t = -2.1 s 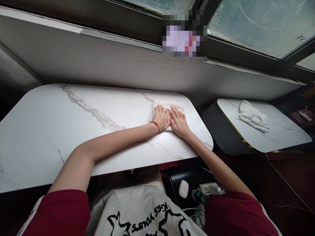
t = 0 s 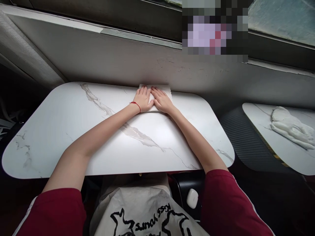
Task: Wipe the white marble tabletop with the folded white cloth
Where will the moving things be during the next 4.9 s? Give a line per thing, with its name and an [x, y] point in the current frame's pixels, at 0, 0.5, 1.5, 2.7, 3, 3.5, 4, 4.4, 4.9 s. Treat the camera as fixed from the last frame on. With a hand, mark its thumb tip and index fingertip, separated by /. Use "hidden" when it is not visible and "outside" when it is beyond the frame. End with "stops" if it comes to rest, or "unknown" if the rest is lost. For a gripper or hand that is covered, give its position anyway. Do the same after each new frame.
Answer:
folded white cloth: [155, 98] [157, 110] [152, 147] [122, 99] [118, 97] [117, 98] [113, 116] [95, 146] [86, 134]
left hand: [153, 100]/[149, 89] [150, 117]/[147, 103] [138, 135]/[139, 139] [112, 101]/[111, 93] [106, 98]/[107, 94] [106, 100]/[106, 97] [100, 114]/[101, 115] [81, 148]/[84, 143] [70, 133]/[75, 136]
right hand: [153, 99]/[150, 90] [153, 114]/[150, 103] [147, 139]/[146, 140] [112, 102]/[111, 93] [108, 99]/[107, 92] [107, 101]/[106, 93] [103, 120]/[99, 109] [81, 156]/[76, 141] [73, 140]/[69, 128]

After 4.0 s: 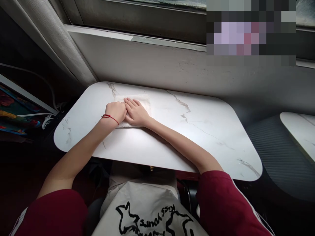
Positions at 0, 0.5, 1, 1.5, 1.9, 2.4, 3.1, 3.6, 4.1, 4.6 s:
folded white cloth: [132, 111] [116, 135] [110, 124] [115, 100] [114, 91] [102, 95] [89, 129] [92, 120] [128, 93] [130, 92]
left hand: [122, 108]/[122, 109] [107, 133]/[108, 131] [99, 121]/[101, 124] [109, 97]/[108, 101] [103, 93]/[104, 87] [90, 88]/[92, 95] [91, 129]/[89, 118] [100, 114]/[94, 108] [134, 88]/[132, 87] [135, 86]/[133, 84]
right hand: [124, 114]/[122, 104] [105, 141]/[102, 128] [100, 127]/[98, 117] [107, 103]/[104, 96] [104, 93]/[104, 88] [92, 98]/[94, 90] [79, 151]/[73, 132] [87, 133]/[78, 119] [120, 98]/[117, 88] [121, 95]/[119, 86]

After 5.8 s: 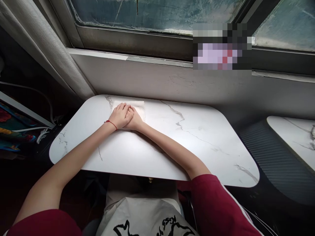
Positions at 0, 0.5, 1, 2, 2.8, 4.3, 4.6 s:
folded white cloth: [129, 115] [123, 147] [123, 137] [138, 107] [138, 103] hidden [164, 150]
left hand: [131, 113]/[131, 107] [127, 150]/[126, 134] [129, 136]/[126, 126] [142, 103]/[141, 100] [143, 99]/[141, 97] unknown
right hand: [118, 123]/[117, 110] [108, 165]/[105, 141] [111, 152]/[104, 133] [127, 113]/[127, 101] [132, 108]/[130, 99] unknown

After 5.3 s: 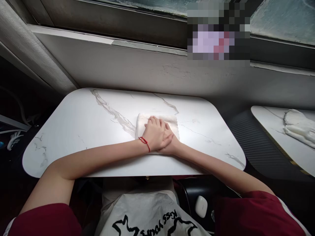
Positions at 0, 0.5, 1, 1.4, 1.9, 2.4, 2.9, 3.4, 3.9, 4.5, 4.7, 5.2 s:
folded white cloth: [157, 132] [147, 110] [142, 104] [140, 101] [144, 107] [159, 126] [160, 148] [158, 130] [153, 107] [154, 100] [154, 100] [169, 113]
left hand: [172, 135]/[160, 122] [155, 109]/[150, 105] [149, 102]/[146, 98] [145, 99]/[143, 94] [149, 106]/[148, 101] [164, 129]/[162, 120] [171, 154]/[165, 136] [168, 132]/[162, 122] [160, 104]/[156, 101] [159, 96]/[157, 94] [158, 96]/[157, 94] [173, 113]/[172, 108]
right hand: [148, 140]/[143, 124] [141, 118]/[136, 109] [136, 111]/[133, 104] [135, 107]/[131, 101] [138, 115]/[134, 105] [148, 137]/[146, 122] [149, 159]/[145, 136] [148, 143]/[145, 129] [146, 114]/[143, 105] [150, 106]/[145, 98] [149, 107]/[145, 98] [161, 121]/[158, 111]

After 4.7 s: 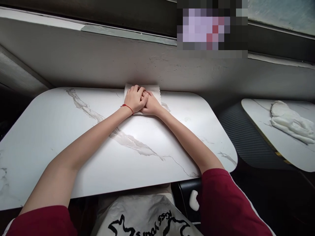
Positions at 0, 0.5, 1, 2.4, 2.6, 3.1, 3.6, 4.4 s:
folded white cloth: [142, 99] [159, 113] [181, 150] [173, 101] [176, 104] [204, 139] [199, 132] [190, 101]
left hand: [146, 94]/[146, 92] [163, 113]/[162, 107] [193, 165]/[188, 140] [175, 97]/[173, 93] [178, 103]/[177, 98] [208, 143]/[205, 134] [204, 133]/[200, 123] [179, 110]/[181, 100]
right hand: [138, 106]/[132, 96] [151, 122]/[147, 111] [177, 161]/[168, 146] [170, 102]/[166, 100] [173, 107]/[168, 104] [202, 146]/[194, 135] [199, 135]/[192, 126] [187, 99]/[181, 94]

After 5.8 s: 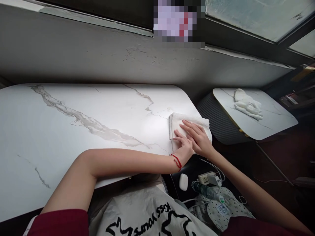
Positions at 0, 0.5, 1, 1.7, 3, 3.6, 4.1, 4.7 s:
folded white cloth: [189, 131] [166, 106] [148, 94] [149, 97] [135, 122] [110, 96] [107, 95] [106, 124]
left hand: [186, 144]/[189, 140] [163, 113]/[165, 107] [148, 89]/[145, 87] [148, 94]/[147, 87] [133, 122]/[132, 109] [106, 94]/[105, 86] [102, 94]/[102, 86] [98, 125]/[101, 110]
right hand: [188, 136]/[179, 125] [164, 109]/[157, 101] [144, 94]/[138, 91] [145, 98]/[141, 93] [129, 127]/[120, 117] [106, 99]/[99, 95] [103, 100]/[97, 95] [97, 130]/[92, 118]

